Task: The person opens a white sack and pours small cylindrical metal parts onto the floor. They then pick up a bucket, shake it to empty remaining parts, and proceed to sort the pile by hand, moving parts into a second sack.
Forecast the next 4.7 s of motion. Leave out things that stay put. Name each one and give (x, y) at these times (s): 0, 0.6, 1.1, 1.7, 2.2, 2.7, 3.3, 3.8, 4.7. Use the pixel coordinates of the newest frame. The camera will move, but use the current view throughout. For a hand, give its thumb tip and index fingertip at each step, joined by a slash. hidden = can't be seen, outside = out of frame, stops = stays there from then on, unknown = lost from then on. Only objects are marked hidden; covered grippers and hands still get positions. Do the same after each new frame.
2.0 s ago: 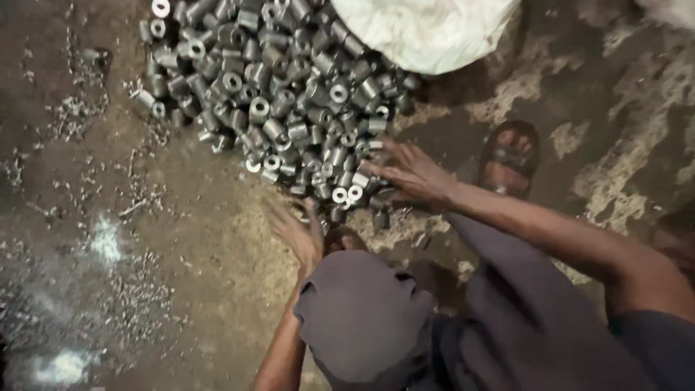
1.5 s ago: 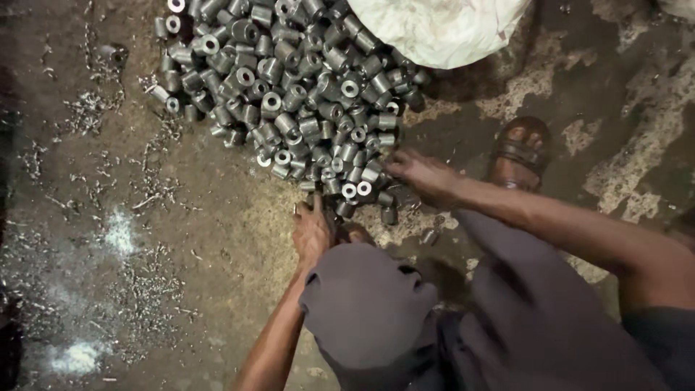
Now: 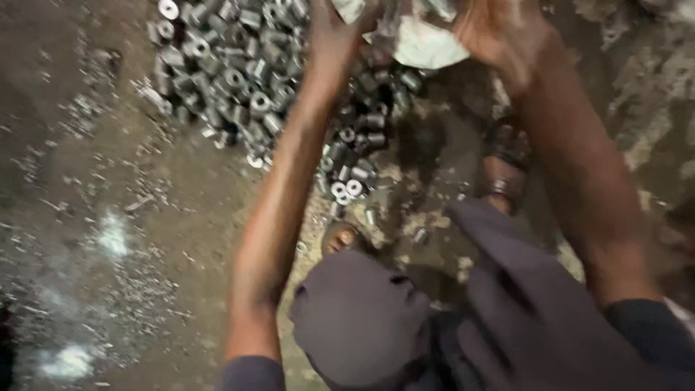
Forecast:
handful of metal cylinders: hidden (278, 171) (277, 169) (292, 182) (286, 202) (265, 174) (266, 177) hidden hidden
handful of metal cylinders: hidden hidden hidden (412, 80) (416, 99) (424, 119) (447, 136) hidden hidden
left hand: (369, 15)/outside (303, 172)/(256, 155) (301, 176)/(267, 157) (302, 198)/(294, 173) (270, 192)/(283, 187) (276, 161)/(255, 164) (284, 169)/(270, 177) unknown
right hand: outside (391, 107)/(396, 49) (402, 106)/(387, 59) (411, 96)/(412, 67) (422, 106)/(411, 76) (434, 117)/(417, 95) (436, 126)/(433, 116) outside (402, 93)/(416, 58)

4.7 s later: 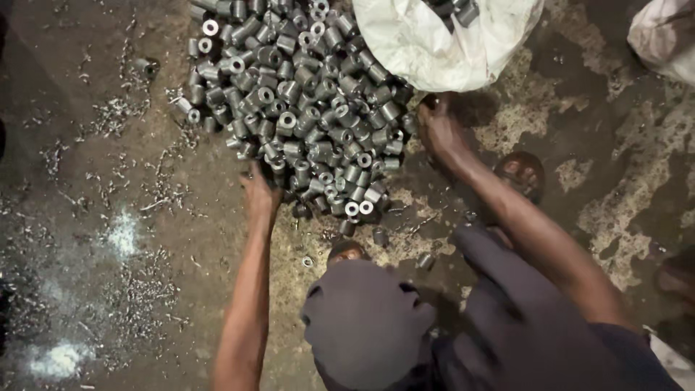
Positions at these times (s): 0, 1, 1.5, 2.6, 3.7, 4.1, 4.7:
handful of metal cylinders: (266, 172) (304, 222) (417, 99) hidden hidden hidden hidden
handful of metal cylinders: (430, 103) (437, 159) (480, 85) hidden hidden hidden hidden
handful of metal cylinders: hidden hidden hidden (306, 208) (379, 127) hidden hidden
handful of metal cylinders: hidden hidden hidden (418, 121) (472, 85) hidden hidden
left hand: (283, 170)/(254, 149) (302, 200)/(308, 192) (408, 91)/(383, 74) (311, 213)/(290, 197) (391, 132)/(370, 114) (323, 169)/(274, 161) (351, 231)/(323, 204)
right hand: (417, 122)/(432, 92) (434, 166)/(444, 147) (490, 70)/(479, 66) (412, 151)/(412, 115) (474, 89)/(466, 82) (409, 165)/(404, 134) (394, 214)/(385, 178)

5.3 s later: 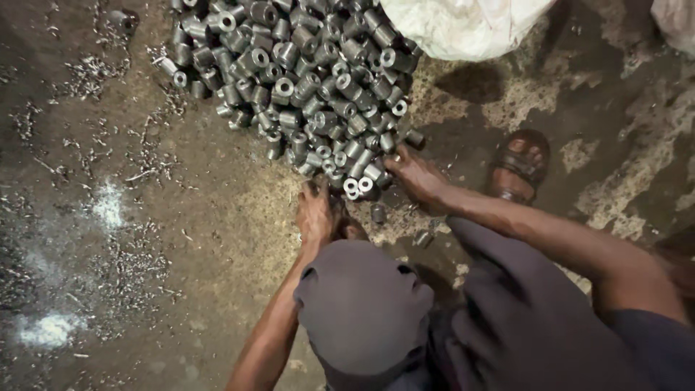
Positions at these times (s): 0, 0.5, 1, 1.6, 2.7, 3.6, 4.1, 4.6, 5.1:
handful of metal cylinders: (319, 191) (312, 208) (396, 82) hidden hidden hidden hidden hidden hidden
handful of metal cylinders: (394, 159) (416, 141) (469, 108) hidden hidden hidden hidden hidden hidden
handful of metal cylinders: hidden hidden hidden hidden (279, 151) (271, 172) (315, 213) (349, 19) hidden
handful of metal cylinders: hidden hidden hidden hidden (377, 158) (385, 164) (400, 164) hidden hidden
left hand: (339, 208)/(324, 176) (320, 206)/(319, 194) (402, 104)/(393, 77) (312, 168)/(276, 152) (290, 164)/(276, 128) (286, 174)/(277, 161) (312, 195)/(317, 186) (377, 4)/outside (341, 169)/(298, 145)
right hand: (397, 172)/(388, 157) (411, 140)/(422, 124) (461, 90)/(446, 94) (408, 164)/(404, 141) (387, 189)/(357, 162) (400, 173)/(390, 170) (395, 174)/(394, 159) (525, 20)/(525, 7) (374, 180)/(371, 144)

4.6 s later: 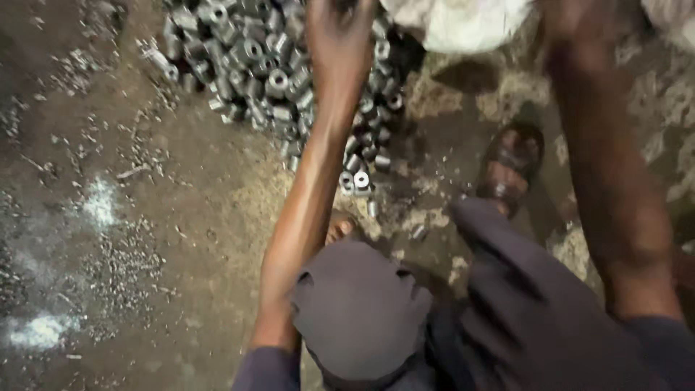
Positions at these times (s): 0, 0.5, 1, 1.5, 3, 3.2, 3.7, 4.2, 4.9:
handful of metal cylinders: hidden hidden hidden hidden hidden (369, 161) (372, 144) (373, 146) hidden
handful of metal cylinders: hidden hidden hidden hidden hidden hidden (307, 154) (309, 167) (326, 162)
left hand: outside (336, 163)/(292, 140) (299, 188)/(303, 147) (308, 185)/(297, 153) (306, 154)/(275, 151) (317, 173)/(301, 155) (328, 180)/(313, 151) (319, 176)/(309, 158) (330, 174)/(325, 151)
right hand: (520, 9)/outside (370, 174)/(366, 138) (377, 178)/(373, 146) (376, 173)/(372, 153) (387, 168)/(386, 148) (385, 186)/(372, 166) (380, 171)/(369, 151) (386, 166)/(368, 150) (379, 160)/(381, 139)

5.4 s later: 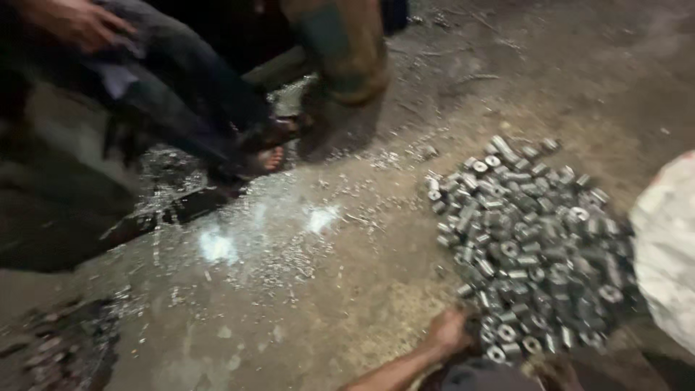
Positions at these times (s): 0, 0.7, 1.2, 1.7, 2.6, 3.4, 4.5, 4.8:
handful of metal cylinders: hidden (643, 387) (669, 377) outside hidden hidden hidden hidden
handful of metal cylinders: (474, 324) (467, 364) outside outside hidden hidden hidden hidden
handful of metal cylinders: hidden hidden hidden hidden hidden (472, 350) (478, 351) (581, 344)
left hand: (468, 338)/(475, 312) (481, 352)/(481, 364) (502, 383)/(491, 390) (502, 384)/outside unknown
right hand: (525, 348)/(534, 333) (654, 364)/(623, 362) (683, 340)/(671, 348) outside outside outside outside outside

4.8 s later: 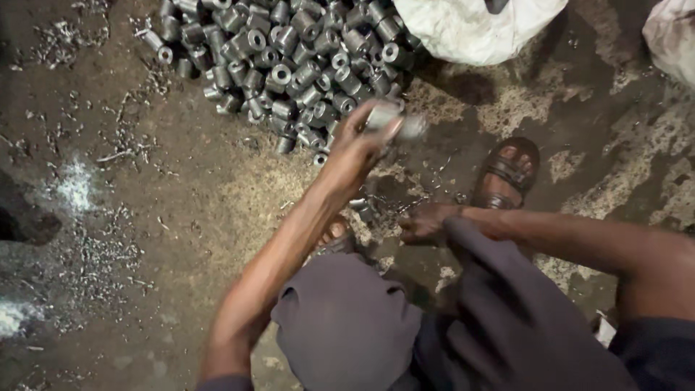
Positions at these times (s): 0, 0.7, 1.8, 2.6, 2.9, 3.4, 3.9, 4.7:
handful of metal cylinders: hidden hidden hidden (293, 155) (308, 155) (319, 164) (328, 190) (342, 208)
handful of metal cylinders: hidden hidden hidden hidden hidden (369, 141) (376, 146) (396, 170)
left hand: (394, 129)/(390, 104) (477, 38)/(475, 50) (316, 150)/(280, 138) (302, 151)/(295, 148) (316, 144)/(318, 153) (310, 159)/(321, 154) (332, 172)/(336, 181) (349, 200)/(349, 213)
right hand: (410, 246)/(395, 231) (399, 238)/(392, 226) unknown

